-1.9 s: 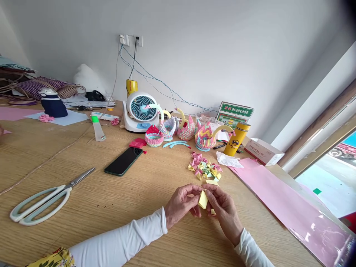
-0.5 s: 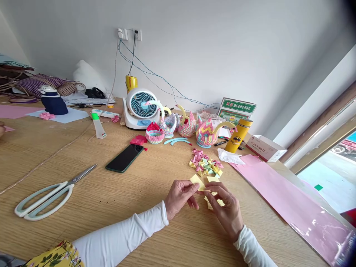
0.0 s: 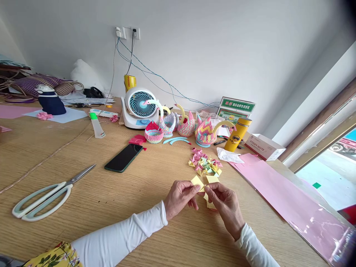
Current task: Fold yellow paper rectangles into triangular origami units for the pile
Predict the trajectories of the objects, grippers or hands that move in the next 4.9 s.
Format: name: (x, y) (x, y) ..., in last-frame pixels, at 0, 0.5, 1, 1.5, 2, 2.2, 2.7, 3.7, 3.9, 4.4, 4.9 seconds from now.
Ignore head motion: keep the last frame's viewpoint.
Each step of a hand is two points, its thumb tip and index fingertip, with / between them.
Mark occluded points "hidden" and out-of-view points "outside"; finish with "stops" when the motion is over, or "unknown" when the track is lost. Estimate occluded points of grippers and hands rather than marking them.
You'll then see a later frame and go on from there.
yellow paper strip: (198, 184) (200, 183) (201, 181) (202, 182) (202, 182) (203, 182) (205, 192) (204, 196) (202, 196) (204, 195) (205, 195)
left hand: (201, 186)/(203, 196) (204, 192)/(203, 195) (203, 188)/(200, 190) (203, 188)/(202, 189) (203, 187)/(201, 188) (203, 187)/(201, 189) (204, 191)/(204, 195) (204, 190)/(202, 196) (205, 192)/(203, 196) (205, 193)/(203, 194) (206, 195)/(203, 194)
right hand: (206, 188)/(205, 194) (206, 188)/(206, 192) (205, 189)/(207, 193) (204, 189)/(206, 194) (203, 190)/(206, 197) (204, 189)/(205, 194) (206, 190)/(206, 187) (211, 191)/(204, 191) (205, 191)/(203, 195) (206, 190)/(204, 193) (209, 191)/(205, 194)

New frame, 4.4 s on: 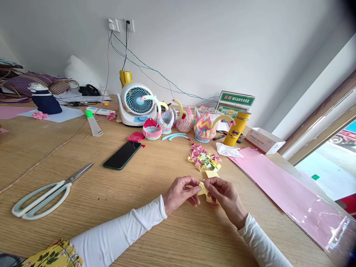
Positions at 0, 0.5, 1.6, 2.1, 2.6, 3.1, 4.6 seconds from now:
yellow paper strip: (203, 189) (204, 190) (204, 189) (203, 185) (202, 179) stops
left hand: (203, 188)/(202, 189) (204, 189)/(202, 189) (204, 188)/(203, 182) (201, 183)/(200, 181) (202, 183)/(200, 179) (202, 186)/(202, 182) (204, 187)/(203, 185)
right hand: (205, 184)/(203, 188) (207, 185)/(204, 188) (206, 187)/(204, 187) (208, 183)/(203, 184) (205, 184)/(209, 182) (204, 184)/(204, 186) (203, 183)/(201, 187)

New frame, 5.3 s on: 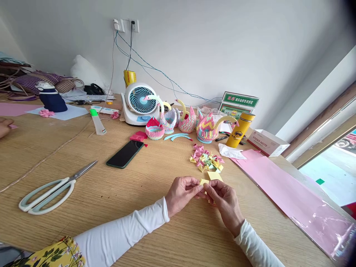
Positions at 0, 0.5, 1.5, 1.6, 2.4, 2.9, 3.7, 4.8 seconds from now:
left hand: (206, 187)/(206, 189) (206, 188)/(204, 190) (202, 178)/(200, 185) (202, 180)/(201, 186) (201, 180)/(201, 181) (200, 178)/(200, 181) (200, 183)/(197, 179) (202, 185)/(202, 185)
right hand: (205, 185)/(206, 191) (205, 185)/(207, 192) (208, 183)/(208, 187) (207, 184)/(207, 189) (207, 182)/(206, 187) (205, 186)/(206, 190) (204, 187)/(206, 192) (204, 193)/(204, 185)

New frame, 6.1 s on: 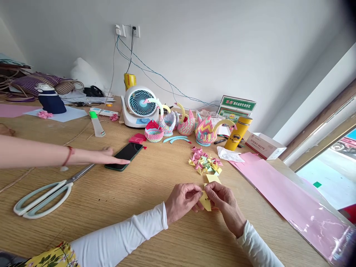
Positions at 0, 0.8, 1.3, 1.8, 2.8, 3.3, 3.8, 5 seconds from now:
yellow paper strip: (205, 200) (205, 201) (203, 199) (202, 196) (200, 189) (201, 186) (204, 186) (206, 187)
left hand: (206, 193)/(206, 198) (205, 193)/(206, 197) (203, 191)/(205, 196) (203, 191)/(203, 195) (201, 184)/(202, 188) (200, 181)/(200, 186) (201, 183)/(202, 186) (203, 189)/(203, 189)
right hand: (206, 187)/(206, 195) (204, 190)/(204, 195) (203, 191)/(203, 194) (205, 190)/(203, 193) (204, 189)/(199, 189) (204, 189)/(200, 182) (205, 186)/(204, 185) (208, 186)/(209, 176)

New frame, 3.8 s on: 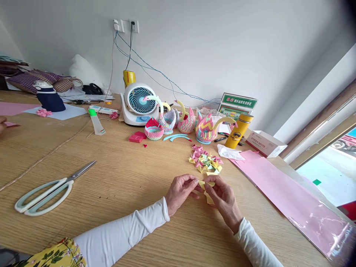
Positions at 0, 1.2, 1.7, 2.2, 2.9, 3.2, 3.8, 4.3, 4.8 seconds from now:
yellow paper strip: (204, 184) (206, 185) (206, 185) (205, 184) (205, 184) (206, 184) (203, 182) (201, 184) (197, 181)
left hand: (202, 181)/(202, 183) (204, 186)/(203, 187) stops
right hand: (205, 184)/(204, 183) (208, 184)/(209, 174) (207, 185)/(206, 177) (206, 184)/(207, 178) (206, 184)/(208, 178) (205, 185)/(206, 179) (203, 184)/(203, 186) (204, 185)/(204, 187) (207, 183)/(203, 189)

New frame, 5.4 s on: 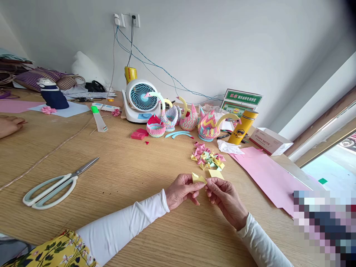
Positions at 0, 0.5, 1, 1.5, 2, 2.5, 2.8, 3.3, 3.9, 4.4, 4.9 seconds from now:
yellow paper strip: (199, 179) (198, 179) (198, 180) (198, 180) (197, 180) (201, 180) (202, 182) (200, 184) (202, 181) (201, 182) (200, 187)
left hand: (205, 184)/(206, 187) (205, 185)/(206, 189) (207, 185)/(205, 190) (207, 187)/(202, 191) (205, 183)/(199, 188) (204, 183)/(203, 181) (203, 179)/(202, 182) (203, 181)/(203, 182) (204, 180)/(204, 182) (204, 181)/(202, 180) (204, 180)/(203, 183)
right hand: (209, 182)/(205, 186) (210, 181)/(207, 187) (207, 183)/(205, 186) (206, 181)/(205, 187) (204, 181)/(203, 187) (205, 183)/(206, 185) (204, 181)/(204, 184) (201, 181)/(202, 181) (206, 178)/(206, 179) (205, 180)/(205, 181) (204, 183)/(204, 183)

